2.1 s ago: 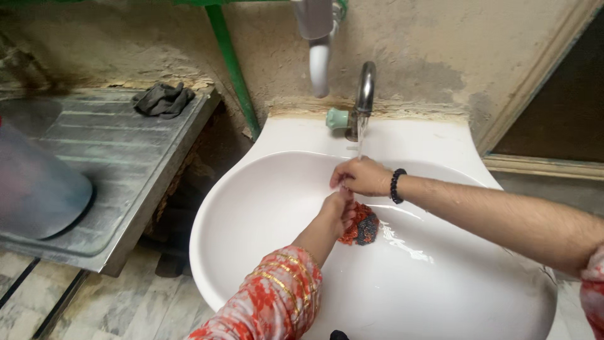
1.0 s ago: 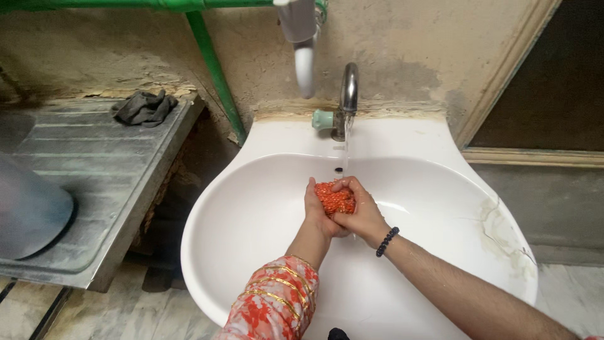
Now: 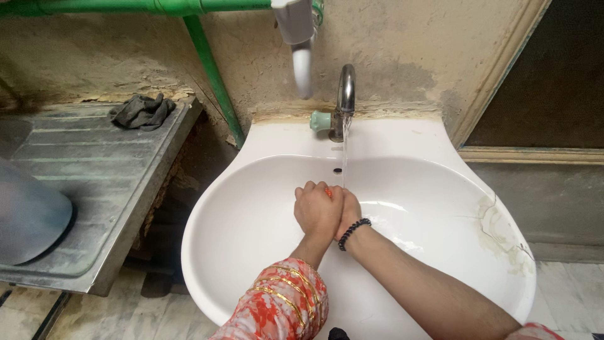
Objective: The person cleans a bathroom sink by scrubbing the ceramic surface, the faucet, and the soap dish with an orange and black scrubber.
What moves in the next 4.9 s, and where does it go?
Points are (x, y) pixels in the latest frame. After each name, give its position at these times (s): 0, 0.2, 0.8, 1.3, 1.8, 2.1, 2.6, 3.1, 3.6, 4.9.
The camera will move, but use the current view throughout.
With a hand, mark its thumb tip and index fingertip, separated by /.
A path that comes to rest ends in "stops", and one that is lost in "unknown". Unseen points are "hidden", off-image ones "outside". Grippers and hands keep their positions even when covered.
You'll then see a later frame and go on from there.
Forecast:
orange and black scrubber: (328, 193) (325, 192) (343, 222) (341, 228) stops
left hand: (335, 188)/(327, 193) (330, 188)/(325, 194) (340, 207)/(327, 207) (349, 200)/(339, 194) (330, 174)/(335, 179) (334, 166)/(334, 178) (340, 163)/(349, 167) (337, 164)/(345, 166) (321, 159)/(343, 159) (333, 167)/(341, 173)
right hand: (336, 186)/(325, 189) (333, 190)/(322, 191) (337, 191)/(341, 211) (318, 180)/(326, 193) (340, 144)/(339, 148) (358, 33)/(357, 42) (329, 74)/(323, 83) (354, 83)/(337, 94) (323, 139)/(326, 150) (320, 124)/(320, 118)

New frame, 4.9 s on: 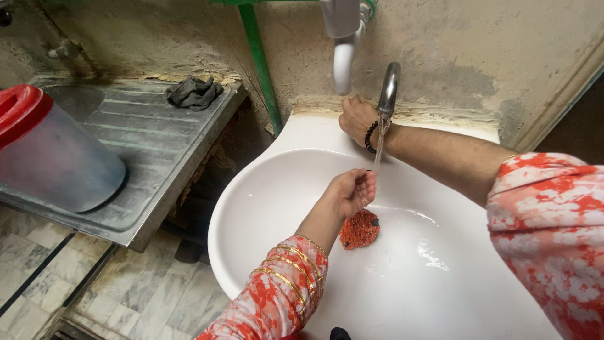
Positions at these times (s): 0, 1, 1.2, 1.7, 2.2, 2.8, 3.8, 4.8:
orange and black scrubber: (360, 229) (360, 229) (360, 229) (349, 227) (345, 219) (336, 223) (288, 238) (278, 224)
left hand: (364, 169)/(372, 175) (314, 212)/(306, 224) (315, 216)/(327, 220) (314, 225)/(320, 226) (299, 231)/(311, 227) (284, 233)/(298, 228) (269, 230)/(283, 225) (260, 228)/(275, 224)
right hand: (358, 123)/(358, 117) (350, 125)/(350, 116) (353, 168)/(349, 148) (360, 242)/(352, 213) (338, 229)/(343, 208) (337, 231)/(336, 207) (289, 250)/(293, 229) (284, 231)/(289, 204)

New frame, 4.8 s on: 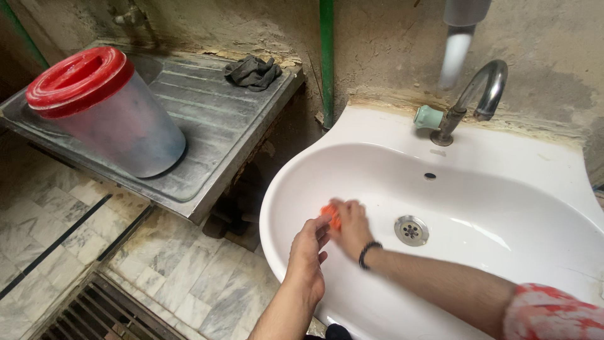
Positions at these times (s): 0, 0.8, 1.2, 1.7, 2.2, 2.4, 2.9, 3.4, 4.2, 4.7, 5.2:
orange and black scrubber: (331, 217) (348, 180) (286, 225) (345, 171) (290, 215) (296, 205) (317, 178) (291, 206) (284, 218) (304, 179) (344, 285)
left hand: (319, 220)/(330, 217) (307, 222)/(320, 217) (306, 216)/(315, 213) (299, 222)/(317, 216) (298, 222)/(312, 218) (294, 220)/(313, 217) (298, 224)/(315, 220) (296, 224)/(312, 219) (289, 226)/(305, 222) (285, 227)/(301, 222) (286, 235)/(302, 229)
right hand: (328, 224)/(337, 198) (342, 180)/(359, 170) (299, 242)/(300, 216) (342, 170)/(363, 167) (294, 230)/(298, 205) (291, 215)/(307, 194) (314, 174)/(339, 169) (287, 214)/(303, 196) (287, 224)/(294, 205) (299, 177)/(318, 167) (337, 292)/(328, 266)

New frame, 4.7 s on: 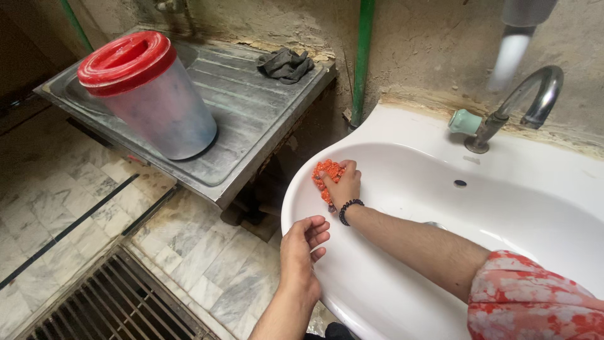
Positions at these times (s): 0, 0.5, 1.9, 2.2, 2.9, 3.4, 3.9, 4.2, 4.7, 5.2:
orange and black scrubber: (327, 178) (362, 286) (371, 295) (379, 300) (413, 327) outside (427, 337) (425, 334) outside outside
left hand: (307, 224)/(323, 221) (308, 232)/(323, 227) (341, 252)/(338, 237) (355, 255)/(352, 241) (386, 252)/(388, 239) (390, 254)/(393, 241) (393, 257)/(395, 243) (397, 258)/(398, 246) (414, 262)/(419, 250) (410, 259)/(418, 250)
right hand: (321, 175)/(341, 167) (354, 295)/(345, 268) (359, 301)/(359, 277) (362, 304)/(358, 277) (402, 334)/(399, 301) outside/(438, 328) outside/(412, 314) outside/(409, 311) outside outside/(455, 335)

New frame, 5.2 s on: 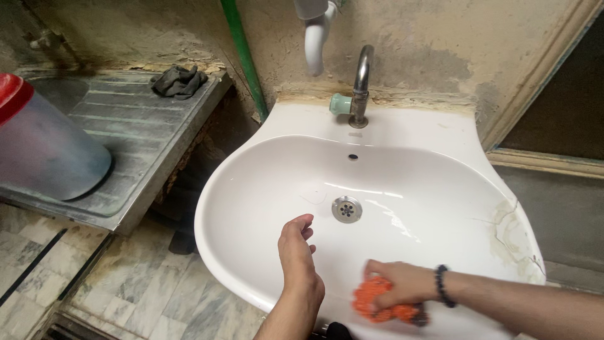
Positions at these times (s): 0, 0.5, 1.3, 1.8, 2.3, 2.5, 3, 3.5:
orange and black scrubber: (382, 300) (440, 284) (437, 244) (439, 298) (429, 221) (423, 275) (409, 255) (393, 266)
right hand: (373, 311)/(367, 281) (439, 294)/(429, 267) (439, 253)/(426, 227) (437, 313)/(422, 285) (434, 228)/(422, 208) (426, 288)/(411, 257) (418, 264)/(401, 240) (393, 279)/(387, 248)

